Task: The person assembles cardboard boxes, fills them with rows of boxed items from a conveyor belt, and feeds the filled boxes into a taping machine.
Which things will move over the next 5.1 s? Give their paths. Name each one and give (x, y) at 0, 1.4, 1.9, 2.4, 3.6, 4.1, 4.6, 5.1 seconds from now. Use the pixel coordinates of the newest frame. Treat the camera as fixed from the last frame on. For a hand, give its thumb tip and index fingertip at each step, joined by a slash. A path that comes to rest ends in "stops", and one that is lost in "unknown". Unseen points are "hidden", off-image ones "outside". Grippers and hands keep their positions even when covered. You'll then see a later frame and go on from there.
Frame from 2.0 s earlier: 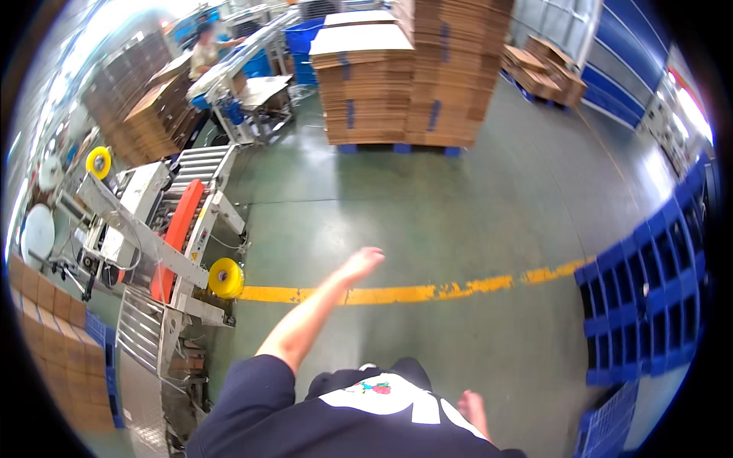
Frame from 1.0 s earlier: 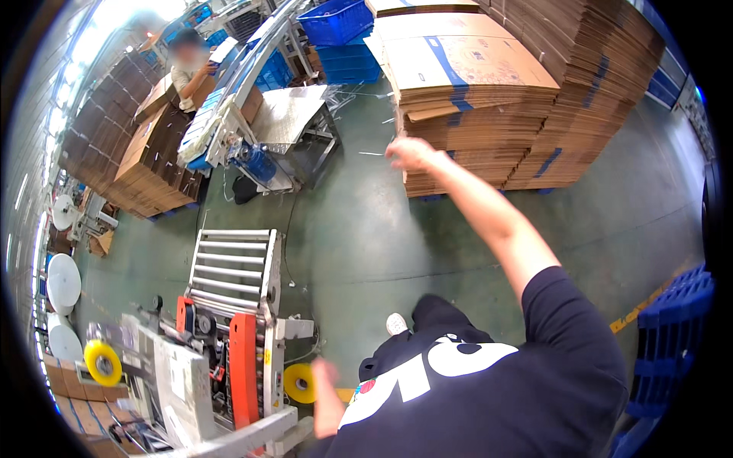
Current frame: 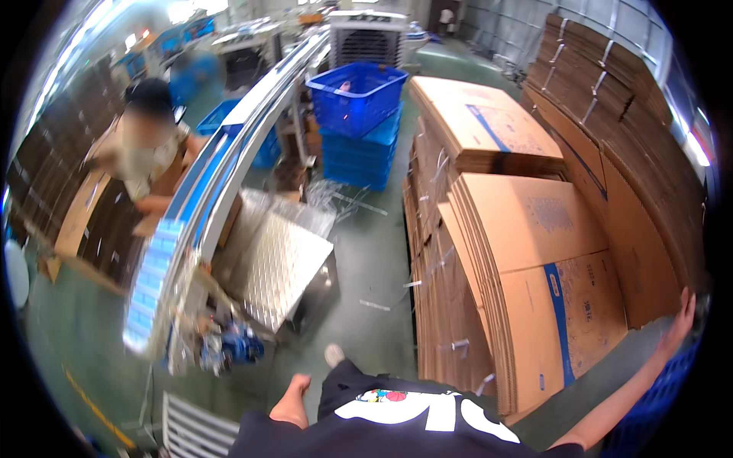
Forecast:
brown cardboard box: (616, 223) (385, 76) (266, 81) (237, 151) (269, 115) (281, 168) (277, 164) (280, 179)
left hand: (306, 380)/(305, 382) (251, 134)/(243, 134) (226, 145)/(210, 138) (203, 162)/(193, 162) (204, 146)/(179, 143) (277, 151)/(265, 141) (204, 77)/(198, 80) (252, 168)/(234, 167)
right hand: (685, 297)/(685, 286) outside unknown

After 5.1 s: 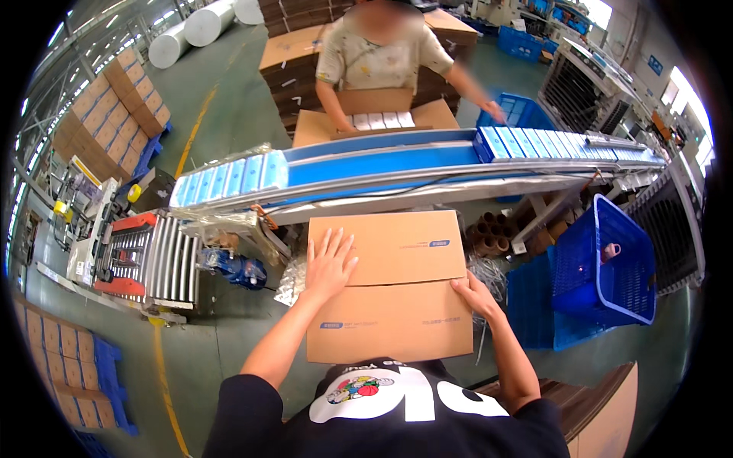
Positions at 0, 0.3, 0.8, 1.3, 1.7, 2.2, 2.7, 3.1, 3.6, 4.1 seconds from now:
brown cardboard box: (387, 286) (330, 287) (363, 288) (375, 290) (363, 300) (370, 311) (377, 302) (373, 284) (367, 295) (367, 295)
row of blue tissue packs: (242, 177) (242, 177) (242, 177) (242, 177) (242, 177) (242, 177) (242, 177) (249, 180) (316, 169) (322, 164)
left hand: (355, 260)/(349, 237) (237, 290)/(234, 277) (245, 305)/(269, 304) (290, 270)/(296, 259) (265, 293)/(268, 280) (324, 329)/(297, 317) (251, 223)/(254, 214) (216, 176)/(210, 183) (285, 173)/(279, 170) (270, 187)/(256, 169)
right hand: (452, 287)/(458, 272) (375, 283)/(377, 268) (400, 317)/(401, 300) (376, 384)/(377, 376) (460, 293)/(468, 293) (449, 298)/(455, 300) (482, 279)/(493, 281) (485, 276)/(501, 266) (345, 164)/(380, 148) (368, 180)/(404, 140)

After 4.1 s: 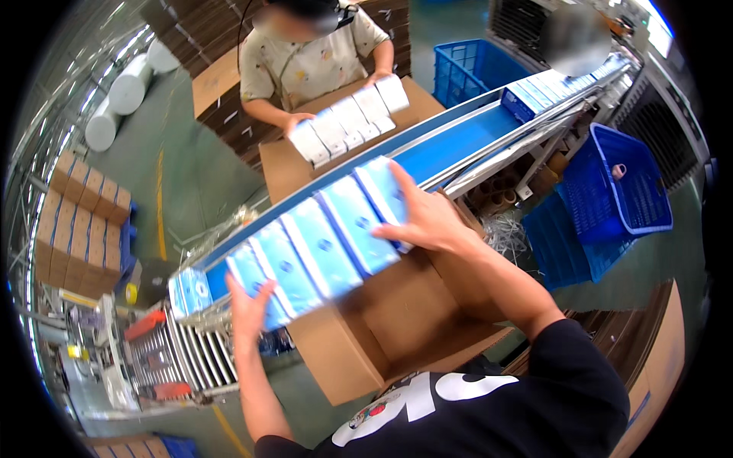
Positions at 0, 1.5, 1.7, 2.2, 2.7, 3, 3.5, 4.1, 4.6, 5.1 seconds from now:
row of blue tissue packs: (321, 240) (442, 335) stops
single blue tissue pack: (194, 290) (198, 287) (257, 250) (462, 134) (386, 170) (344, 219) (397, 345) stops
row of blue tissue packs: hidden (519, 105) (519, 105) (516, 105) (439, 144) (429, 182) (438, 316) stops
row of blue tissue packs: hidden hidden hidden hidden hidden hidden hidden (502, 108) (485, 135) (369, 174)
left hand: (271, 282)/(244, 263) (205, 295)/(192, 292) (257, 259)/(249, 253) (470, 144)/(439, 133) (399, 163)/(380, 164) (355, 207)/(323, 196) (408, 322)/(396, 326) (414, 343)/(401, 329) (410, 256)/(418, 243) (332, 196)/(313, 189)
right hand: (380, 234)/(399, 164) (482, 278)/(488, 261) (475, 259)/(480, 250) (535, 100)/(530, 100) (457, 132)/(470, 125) (462, 146)/(473, 114) (439, 298)/(449, 288) (465, 210)/(443, 220) (509, 97)/(521, 103) (403, 152)/(423, 137)

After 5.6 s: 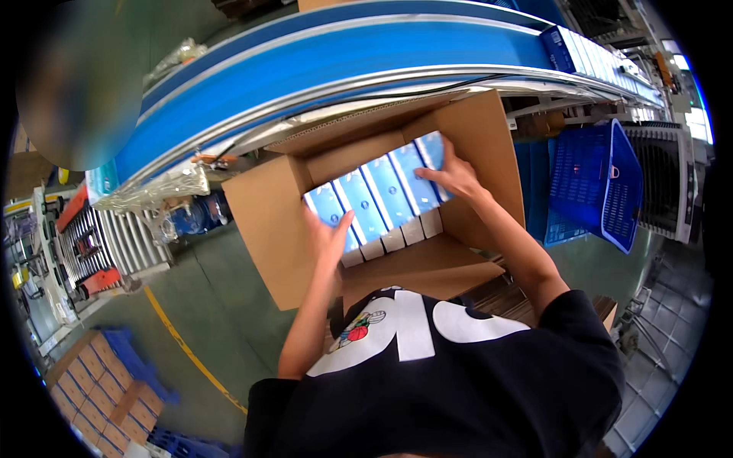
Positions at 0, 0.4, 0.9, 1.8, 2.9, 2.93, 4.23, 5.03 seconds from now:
row of blue tissue packs: hidden hidden (568, 49) (389, 27) (357, 149) (358, 149) (364, 154) (364, 154)
row of blue tissue packs: hidden hidden hidden hidden hidden hidden (518, 45) (440, 175)
left hand: (350, 213)/(309, 197) (354, 177)/(346, 175) (352, 201)/(341, 181) (327, 40)/(305, 35) (344, 188)/(336, 153) (339, 183)/(331, 154) (391, 108)/(392, 101) (348, 195)/(292, 154)
right hand: (418, 172)/(445, 140) (362, 170)/(363, 164) (576, 47)/(563, 42) (446, 39)/(464, 25) (380, 157)/(376, 137) (382, 154)/(379, 139) (557, 49)/(562, 52) (500, 156)/(516, 98)

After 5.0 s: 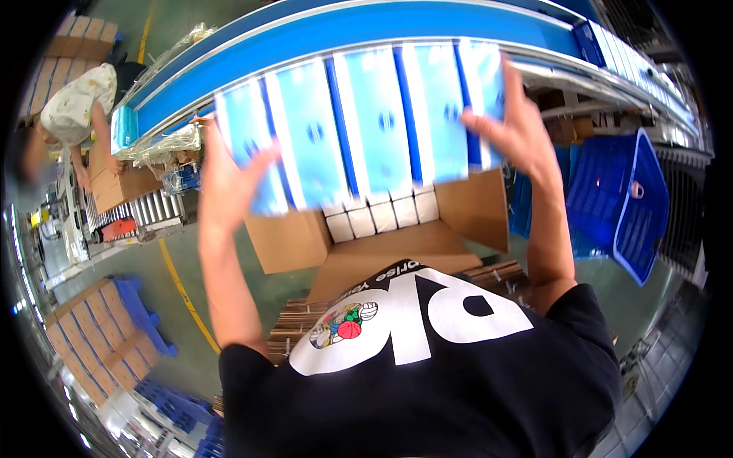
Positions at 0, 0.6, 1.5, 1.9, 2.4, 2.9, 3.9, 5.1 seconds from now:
row of blue tissue packs: (366, 124) (385, 229) stops
row of blue tissue packs: hidden hidden (565, 43) (460, 13) (390, 76) (378, 193) (378, 200) (378, 200)
row of blue tissue packs: hidden hidden hidden hidden hidden hidden (583, 49) (369, 123)
left hand: (285, 142)/(252, 108) (367, 228)/(368, 205) (454, 202)/(443, 195) (408, 8)/(370, 5) (293, 91)/(229, 54) (348, 181)/(344, 181) (413, 176)/(403, 165) (302, 138)/(258, 115)
right hand: (459, 116)/(496, 65) (405, 218)/(409, 198) (607, 40)/(612, 50) (511, 15)/(520, 12) (492, 78)/(522, 29) (367, 160)/(384, 162) (621, 57)/(620, 59) (451, 116)/(499, 69)

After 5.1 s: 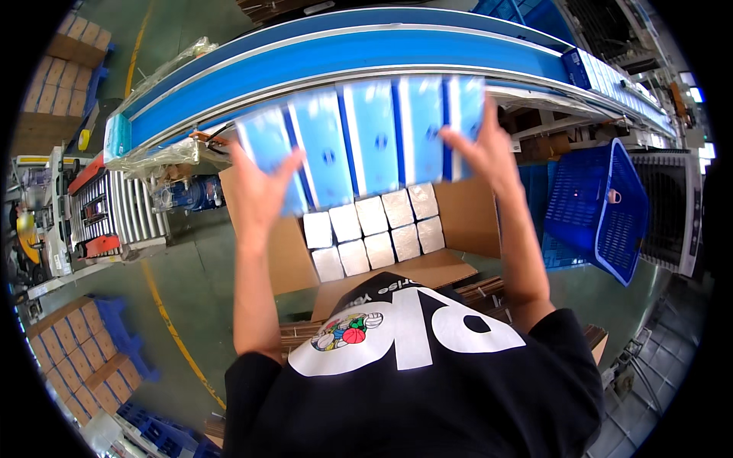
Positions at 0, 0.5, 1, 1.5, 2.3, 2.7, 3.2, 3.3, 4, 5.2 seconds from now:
brown cardboard box: (372, 235) (372, 235) (372, 235) (372, 235) (372, 235) (372, 235) (372, 235) (372, 235) (372, 235) (408, 204)
row of blue tissue packs: (369, 137) (359, 180) (356, 188) (358, 186) (358, 186) (358, 186) (358, 186) (358, 186) (358, 186) hidden
row of blue tissue packs: hidden hidden (611, 69) (564, 64) (460, 29) (438, 65) (343, 162) (341, 163) (350, 147) hidden
left hand: (302, 153)/(257, 130) (340, 169)/(332, 171) (392, 150)/(376, 152) (372, 157)/(357, 146) (406, 32)/(380, 31) (313, 120)/(229, 93) (329, 194)/(318, 147) (330, 177)/(320, 138) (317, 189)/(304, 172) (336, 202)/(318, 178)
right hand: (442, 131)/(482, 87) (360, 181)/(370, 163) (511, 123)/(475, 94) (591, 73)/(595, 76) (482, 36)/(492, 35) (483, 93)/(513, 59) (363, 144)/(366, 116) (345, 143)/(354, 120) (386, 128)/(390, 112) (368, 181)/(371, 149)

